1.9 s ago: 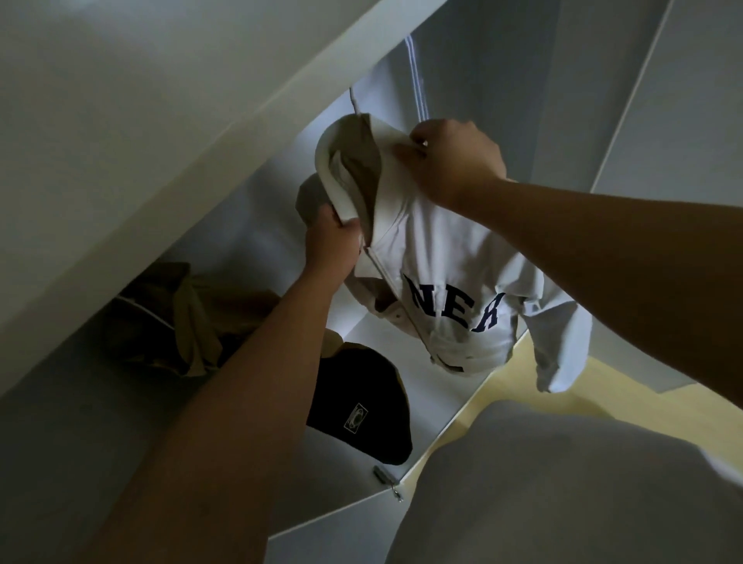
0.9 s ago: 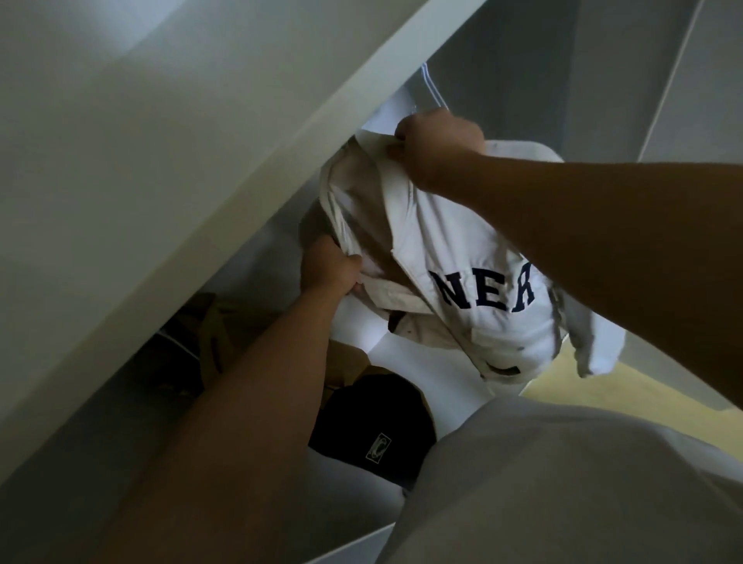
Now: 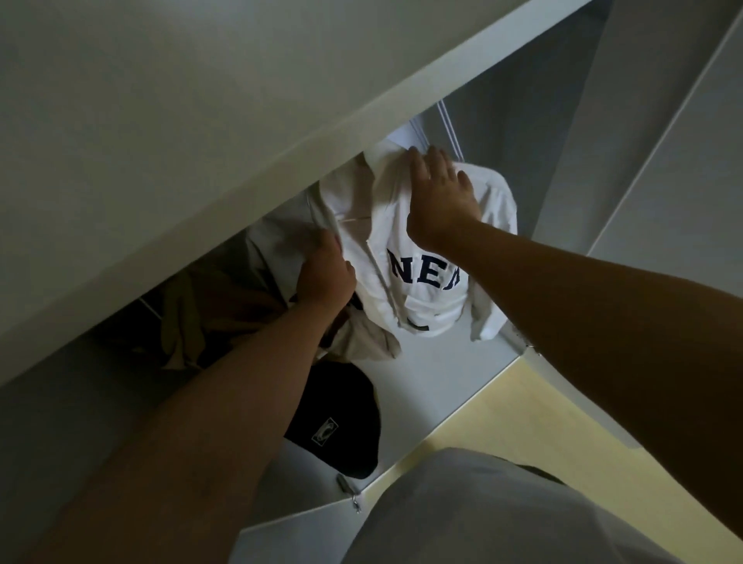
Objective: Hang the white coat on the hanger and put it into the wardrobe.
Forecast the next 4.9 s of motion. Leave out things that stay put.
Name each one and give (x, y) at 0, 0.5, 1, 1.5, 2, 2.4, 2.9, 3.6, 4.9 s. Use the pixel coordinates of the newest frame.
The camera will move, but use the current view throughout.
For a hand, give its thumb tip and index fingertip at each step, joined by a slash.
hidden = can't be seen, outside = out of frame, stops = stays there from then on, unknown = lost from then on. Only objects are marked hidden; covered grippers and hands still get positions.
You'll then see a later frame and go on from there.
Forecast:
white RUNNER jacket on its hanger: (395, 250) (402, 240) (399, 241) (403, 261) (420, 287) (425, 296) stops
left hand: (345, 259)/(332, 245) (369, 271)/(359, 261) (384, 320)/(382, 324) (387, 334)/(388, 338) (414, 354)/(413, 346) (419, 353)/(418, 350) (414, 343)/(412, 340) (419, 344)/(417, 343) (420, 341)/(419, 338)
right hand: (428, 209)/(418, 145) (427, 262)/(423, 240) (419, 337)/(418, 332) (413, 333)/(421, 335) (446, 331)/(438, 333) (438, 336)/(438, 336) (433, 339)/(433, 345) (434, 340)/(433, 340) (425, 343)/(426, 348)

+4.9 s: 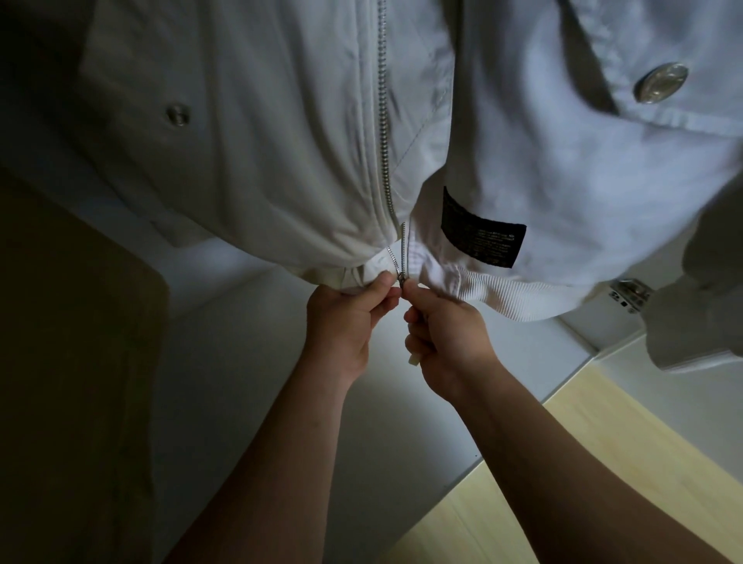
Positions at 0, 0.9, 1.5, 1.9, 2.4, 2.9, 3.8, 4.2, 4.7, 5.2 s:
white RUNNER jacket on its hanger: (406, 128) (416, 121) (395, 140) (370, 110) (353, 111) (345, 92) (383, 61) (376, 64) outside outside
left hand: (389, 280)/(387, 270) (395, 279)/(388, 285) (386, 274)/(385, 287) (357, 273)/(357, 288) (367, 251)/(350, 248) (371, 212)/(338, 154) (381, 207)/(357, 130) (373, 200)/(341, 218) (342, 215)/(344, 243) (330, 185)/(348, 208)
right hand: (403, 286)/(404, 300) (404, 283)/(403, 308) (391, 285)/(387, 306) (376, 197)/(393, 228) (364, 219)/(350, 251) (369, 234)/(376, 259) (382, 214)/(391, 239) (381, 218)/(391, 240) (346, 201)/(348, 226) (318, 80)/(337, 53)

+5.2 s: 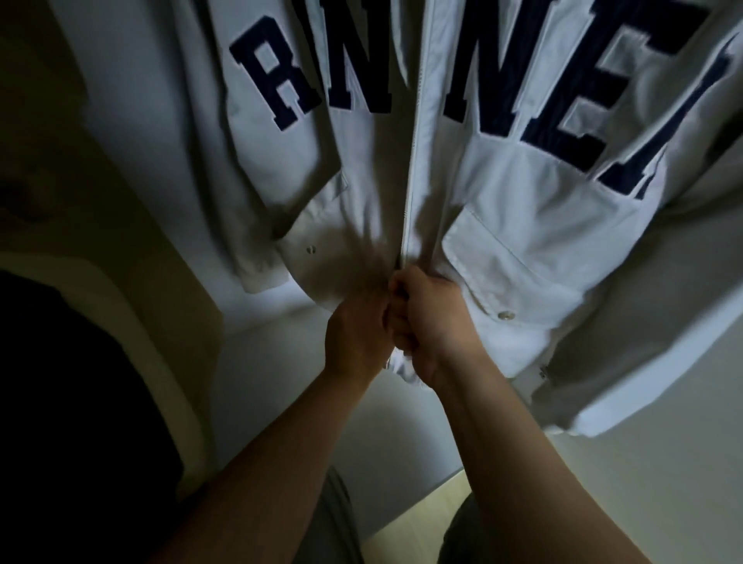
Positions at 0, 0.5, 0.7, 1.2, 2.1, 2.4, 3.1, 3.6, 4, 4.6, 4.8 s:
white RUNNER jacket on its hanger: (430, 163) (467, 115) (482, 78) outside outside outside outside outside hidden hidden hidden
left hand: (381, 306)/(386, 315) (401, 260)/(399, 272) (413, 246)/(393, 258) (433, 170)/(401, 192) outside outside outside (423, 49)/(395, 94) outside unknown
right hand: (394, 289)/(407, 297) (419, 206)/(419, 223) (429, 154)/(428, 178) (450, 79)/(462, 94) outside outside outside outside unknown

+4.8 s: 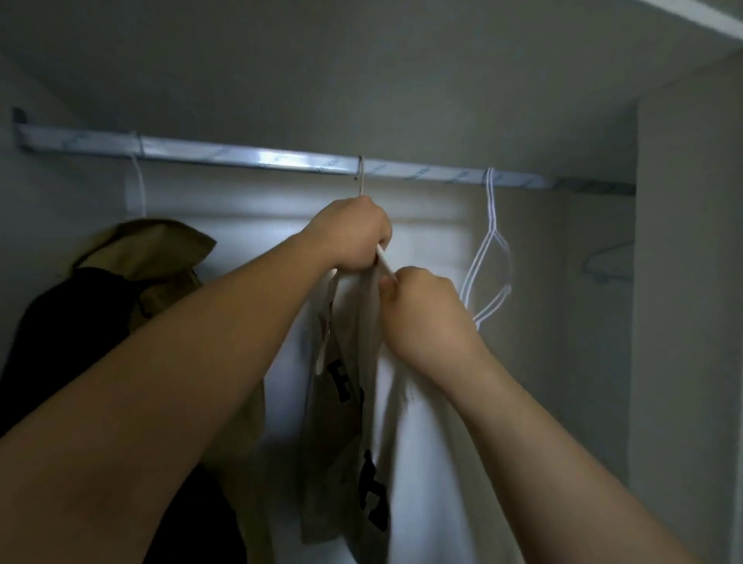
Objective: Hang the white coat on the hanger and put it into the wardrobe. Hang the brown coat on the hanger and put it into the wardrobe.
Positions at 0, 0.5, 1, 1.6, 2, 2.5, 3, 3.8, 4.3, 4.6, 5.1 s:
white RUNNER jacket on its hanger: (406, 424) (316, 476) (343, 422) (343, 422) (343, 422) (343, 422) (343, 422) (343, 422) hidden hidden hidden
white wire hanger: (484, 273) (484, 273) (484, 273) (504, 273) (504, 269) (507, 256) (472, 233) hidden hidden hidden hidden
left hand: (357, 252)/(369, 259) (275, 251)/(290, 260) (276, 218)/(330, 228) (389, 258)/(394, 264) (380, 245)/(389, 250) (417, 225)/(427, 221) (478, 191)/(471, 165) outside unknown
right hand: (387, 280)/(397, 306) (295, 283)/(301, 307) (359, 225)/(362, 263) (533, 285)/(527, 278) (544, 277)/(539, 264) (526, 254)/(519, 253) (528, 250)/(513, 244) unknown

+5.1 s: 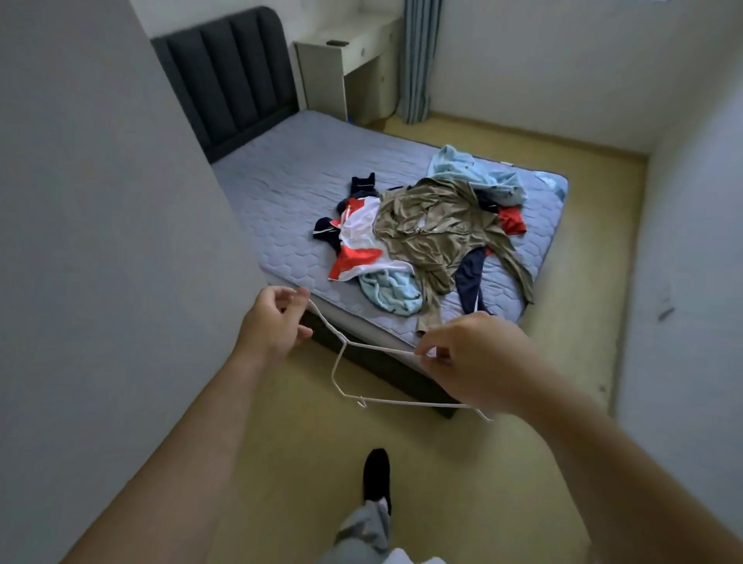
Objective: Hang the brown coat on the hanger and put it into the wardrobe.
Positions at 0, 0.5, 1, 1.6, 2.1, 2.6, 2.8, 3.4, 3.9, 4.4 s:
white wire hanger: (389, 372) (452, 229) (520, 187) (484, 199) (469, 202) (460, 222) (461, 226) (479, 191) (484, 121) (439, 88)
brown coat: (439, 230) (439, 230) (439, 230) (439, 230) (439, 230) (439, 230) (439, 230) (444, 195) (439, 172) (413, 174)
left hand: (305, 286)/(297, 295) (424, 177)/(410, 182) (502, 134)/(488, 132) (477, 151)/(466, 150) (420, 214)/(424, 213) (418, 242)/(414, 252) (420, 244)/(416, 256) (424, 202)/(412, 210) (434, 114)/(441, 99) (414, 51)/(410, 40)
right hand: (426, 353)/(412, 351) (489, 220)/(484, 221) (527, 197)/(522, 176) (474, 196)/(471, 203) (467, 190)/(466, 198) (460, 217)/(460, 220) (463, 222)/(462, 224) (478, 185)/(477, 189) (477, 116)/(476, 108) (427, 90)/(427, 93)

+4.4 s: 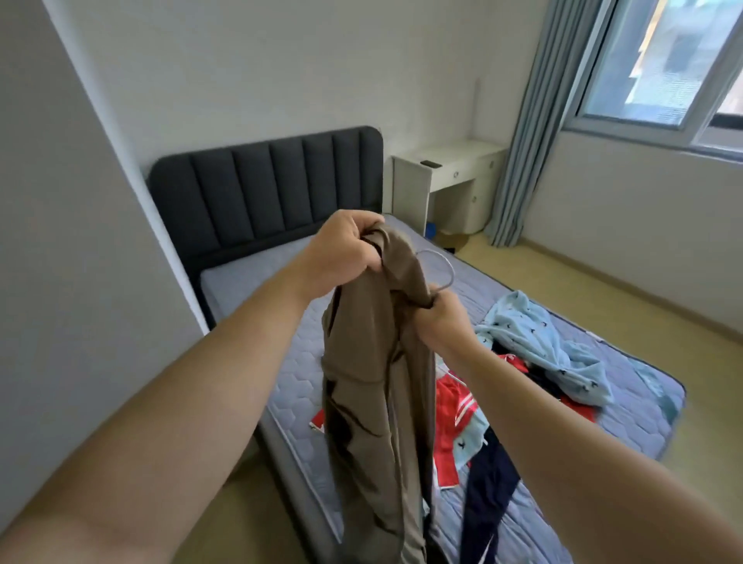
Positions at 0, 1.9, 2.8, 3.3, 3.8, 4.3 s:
white wire hanger: (424, 308) (494, 313) (472, 412) (424, 400) (408, 424) (409, 391)
brown coat: (377, 395) (423, 409) (378, 433) (351, 450) (361, 428) (358, 436)
left hand: (372, 268)/(361, 256) (367, 360)/(366, 362) (357, 331)/(374, 322) (314, 343)/(325, 312) (377, 346)/(407, 313) (363, 365)/(367, 310)
right hand: (405, 306)/(403, 311) (502, 259)/(497, 273) (473, 340)/(466, 357) (437, 367)/(432, 383) (385, 367)/(393, 346) (400, 354)/(405, 348)

